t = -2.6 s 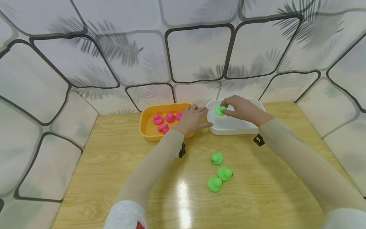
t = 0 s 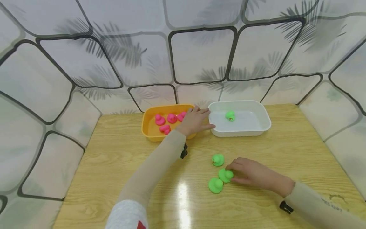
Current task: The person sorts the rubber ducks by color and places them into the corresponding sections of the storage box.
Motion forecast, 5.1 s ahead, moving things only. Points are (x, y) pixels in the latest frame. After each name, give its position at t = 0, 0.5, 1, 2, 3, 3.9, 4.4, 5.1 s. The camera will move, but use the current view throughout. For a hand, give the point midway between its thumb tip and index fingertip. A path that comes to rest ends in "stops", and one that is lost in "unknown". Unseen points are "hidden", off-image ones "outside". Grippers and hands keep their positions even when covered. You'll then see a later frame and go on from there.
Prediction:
green rubber duck: (225, 176) (226, 175) (232, 169) (236, 128) (232, 116) (254, 128) stops
right hand: (228, 175) (228, 175) (235, 168) (239, 129) (235, 115) (239, 131) (236, 146) (226, 159)

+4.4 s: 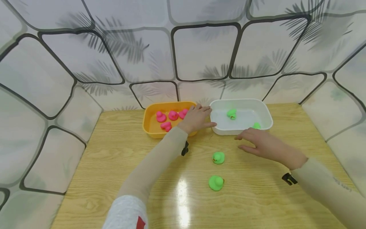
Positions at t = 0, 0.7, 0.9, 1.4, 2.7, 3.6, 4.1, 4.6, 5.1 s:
green rubber duck: (218, 158) (218, 158) (218, 158) (218, 158) (229, 156) (247, 128) (252, 116) (253, 113) (239, 116)
right hand: (237, 144) (227, 157) (224, 158) (220, 158) (227, 154) (247, 129) (253, 117) (253, 114) (255, 112)

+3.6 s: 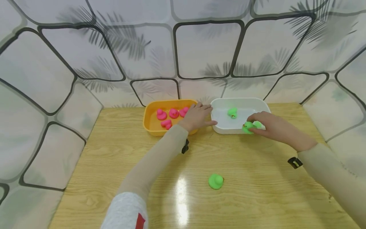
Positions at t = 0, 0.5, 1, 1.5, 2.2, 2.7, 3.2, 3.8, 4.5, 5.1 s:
green rubber duck: (248, 127) (254, 115) (255, 112) (240, 115) stops
green rubber duck: (216, 181) (216, 181) (216, 181) (216, 181) (216, 181) (216, 181) (216, 181) (215, 182) (221, 175) (237, 145)
right hand: (248, 129) (254, 116) (254, 113) (256, 111) (247, 131) (234, 149) (223, 166) (215, 181) (222, 173) (239, 145)

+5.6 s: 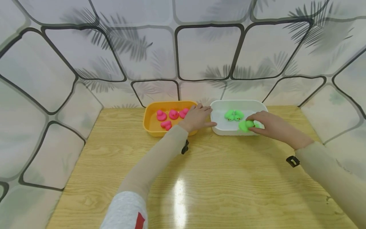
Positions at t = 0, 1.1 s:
green rubber duck: (246, 126) (251, 114)
right hand: (248, 127) (255, 122)

